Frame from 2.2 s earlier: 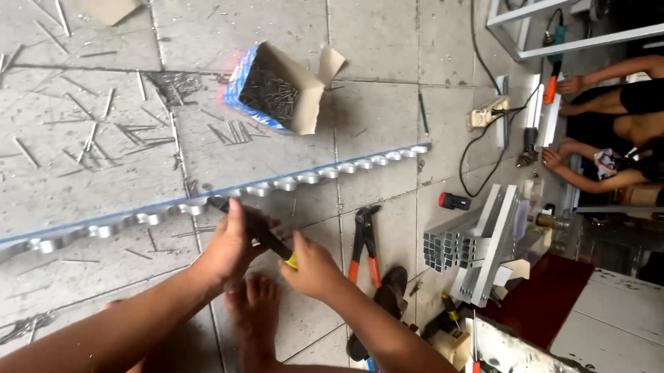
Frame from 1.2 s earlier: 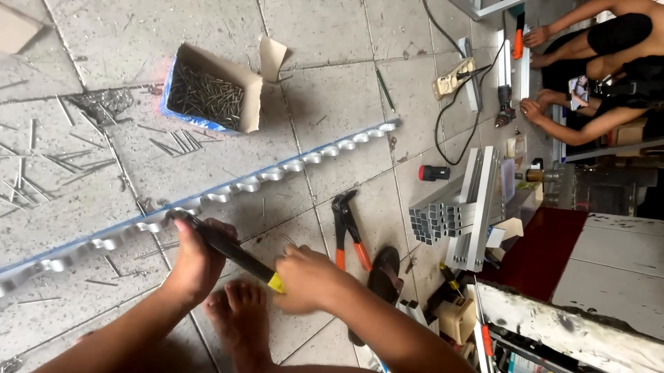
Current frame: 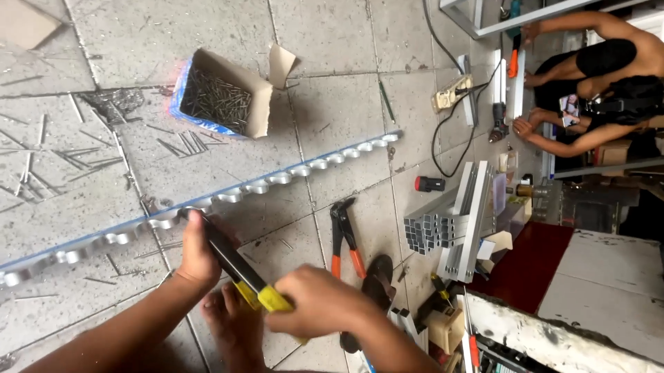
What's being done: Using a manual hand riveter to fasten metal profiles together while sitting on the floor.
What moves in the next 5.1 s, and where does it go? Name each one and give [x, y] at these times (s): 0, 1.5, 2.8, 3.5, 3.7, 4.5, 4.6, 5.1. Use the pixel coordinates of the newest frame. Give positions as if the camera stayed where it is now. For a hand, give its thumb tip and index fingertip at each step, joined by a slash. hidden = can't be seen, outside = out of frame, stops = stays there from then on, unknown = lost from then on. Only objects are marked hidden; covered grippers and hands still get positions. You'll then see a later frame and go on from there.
black hand riveter with yellow grips: [230, 259] [239, 253] outside [204, 346] [205, 347] [154, 314] [131, 276] [221, 245]
small silver blind rivet: hidden hidden hidden [156, 282] [162, 288] [28, 274] [9, 272] hidden
left hand: [208, 311]/[215, 305] [202, 210]/[230, 233] outside outside/[179, 339] outside/[181, 342] [191, 320]/[176, 300] [150, 268]/[140, 260] [158, 304]/[119, 270]
right hand: [276, 319]/[291, 320] [251, 288]/[259, 288] [224, 134]/[216, 121] [165, 295]/[121, 280] [171, 298]/[125, 285] [207, 319]/[156, 258] [223, 338]/[164, 296] [252, 282]/[236, 276]

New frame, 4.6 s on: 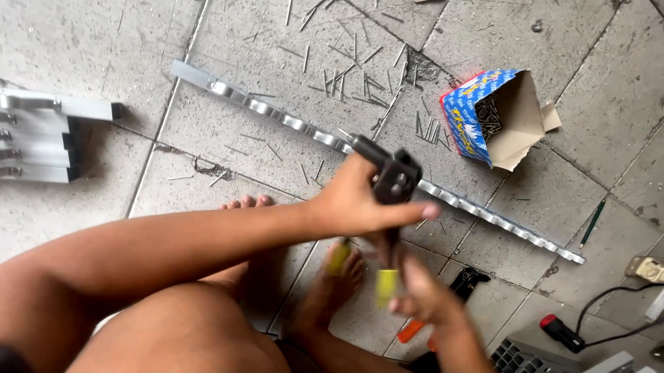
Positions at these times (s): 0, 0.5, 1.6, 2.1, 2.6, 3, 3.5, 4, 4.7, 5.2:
black hand riveter with yellow grips: [386, 202] [396, 221] [418, 210] [397, 214] [395, 224] [404, 224] [397, 224] [396, 216] [380, 219] [396, 228]
left hand: [422, 217]/[409, 201] [341, 219]/[344, 176] [344, 192]/[318, 192] [419, 183]/[410, 209] [418, 170]/[406, 201] [412, 176]/[403, 208] [399, 181]/[393, 209] [394, 171]/[406, 213] [383, 161]/[394, 206] [400, 171]/[402, 204]
right hand: [390, 300]/[370, 227] [391, 267]/[379, 249] [432, 236]/[424, 244] [386, 245]/[406, 251] [395, 276]/[398, 253] [404, 292]/[412, 288] [402, 295]/[409, 301] [373, 251]/[380, 266] [355, 265]/[375, 249] [395, 303]/[392, 278]

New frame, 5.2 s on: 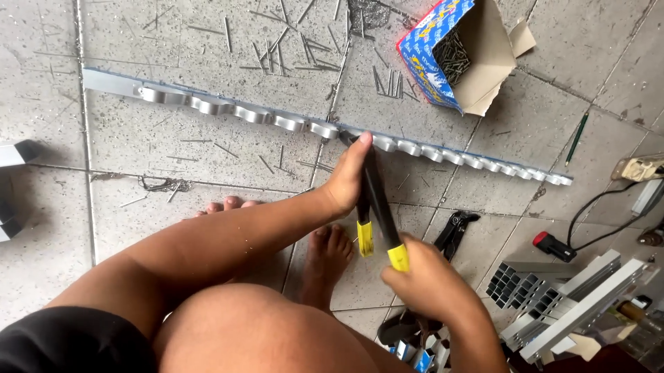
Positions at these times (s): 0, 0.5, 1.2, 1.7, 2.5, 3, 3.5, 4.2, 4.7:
black hand riveter with yellow grips: [373, 199] [365, 195] [366, 193] [367, 192] [406, 182] [334, 178] [312, 231] [342, 254] [348, 235]
small silver blind rivet: hidden hidden hidden hidden hidden hidden hidden [350, 186] [371, 168]
left hand: [363, 140]/[375, 172] [370, 145]/[371, 168] [368, 140]/[371, 163] [374, 135]/[376, 168] [443, 202]/[421, 177] [344, 225]/[344, 174] [305, 259]/[302, 225] [316, 273]/[314, 243] [326, 260]/[328, 225]
right hand: [389, 274]/[381, 248] [367, 265]/[369, 261] [351, 250]/[364, 240] [338, 236]/[362, 228] [387, 260]/[384, 247] [455, 170]/[439, 153] [461, 72]/[461, 55] [361, 209]/[338, 178] [392, 219]/[369, 165]

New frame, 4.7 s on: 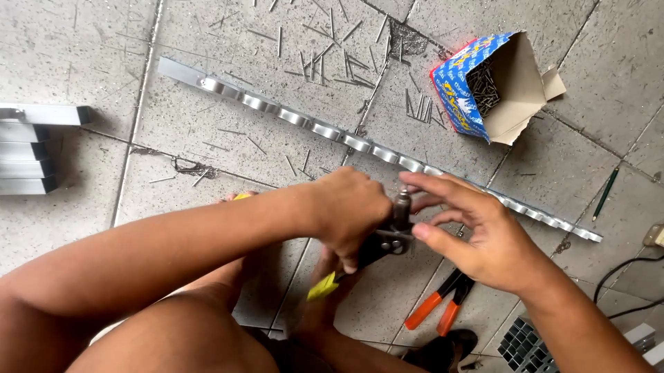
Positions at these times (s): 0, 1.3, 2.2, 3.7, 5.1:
black hand riveter with yellow grips: [371, 249] [413, 191] [400, 205] [386, 207] [393, 195]
left hand: [346, 269]/[353, 236] [416, 158]/[398, 198] [403, 162]/[408, 199] [392, 162]/[401, 201] [396, 147]/[410, 184]
right hand: [419, 235]/[405, 180] [430, 257]/[405, 236] [423, 281]/[417, 232] [403, 266]/[399, 238] [363, 242]/[383, 241]

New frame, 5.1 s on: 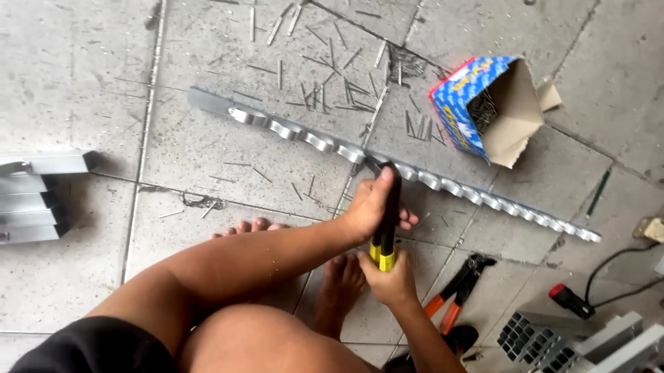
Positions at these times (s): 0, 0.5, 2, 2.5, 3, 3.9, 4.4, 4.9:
black hand riveter with yellow grips: [387, 212] [399, 222] [351, 331] [356, 324] [354, 308] [362, 298] [366, 295] [369, 274]
small silver blind rivet: hidden hidden [510, 163] [374, 329] [376, 302] [371, 263] [384, 254] hidden
left hand: [386, 170]/[402, 202] [422, 244]/[409, 226] [370, 369]/[357, 356] [356, 352]/[342, 332] [331, 335]/[334, 304] [339, 323]/[343, 284] [343, 314]/[340, 283] [366, 303]/[363, 272]
right hand: [361, 260]/[380, 256] [385, 283]/[390, 263] [505, 170]/[503, 161] [381, 336]/[375, 326] [376, 302]/[370, 294] [377, 261]/[367, 252] [392, 250]/[384, 243] [415, 261]/[394, 214]

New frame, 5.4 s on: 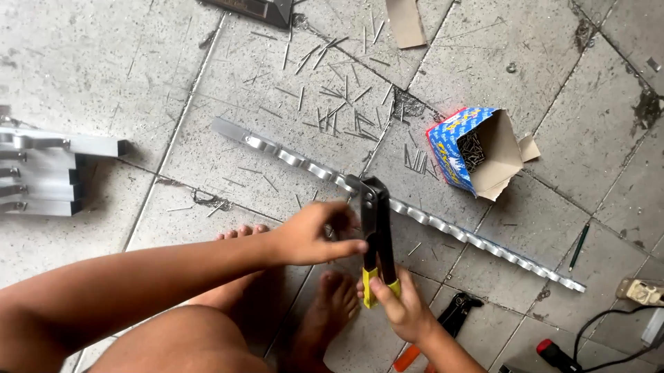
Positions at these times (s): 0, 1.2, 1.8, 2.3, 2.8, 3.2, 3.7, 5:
black hand riveter with yellow grips: [376, 236] [382, 216] [385, 232] [377, 230] [377, 234] [372, 221] [372, 230] [368, 216]
left hand: [359, 245]/[353, 230] [365, 206]/[360, 211] [384, 185]/[372, 214] [357, 174]/[380, 209] [359, 176]/[377, 209] [358, 165]/[381, 199] [352, 170]/[377, 207] [366, 167]/[384, 203]
right hand: [374, 282]/[361, 282] [390, 238]/[400, 264] [404, 295]/[415, 295] [396, 293]/[403, 291] [395, 314]/[414, 325] [360, 262]/[375, 263] [360, 279]/[375, 261] [363, 257]/[371, 262]

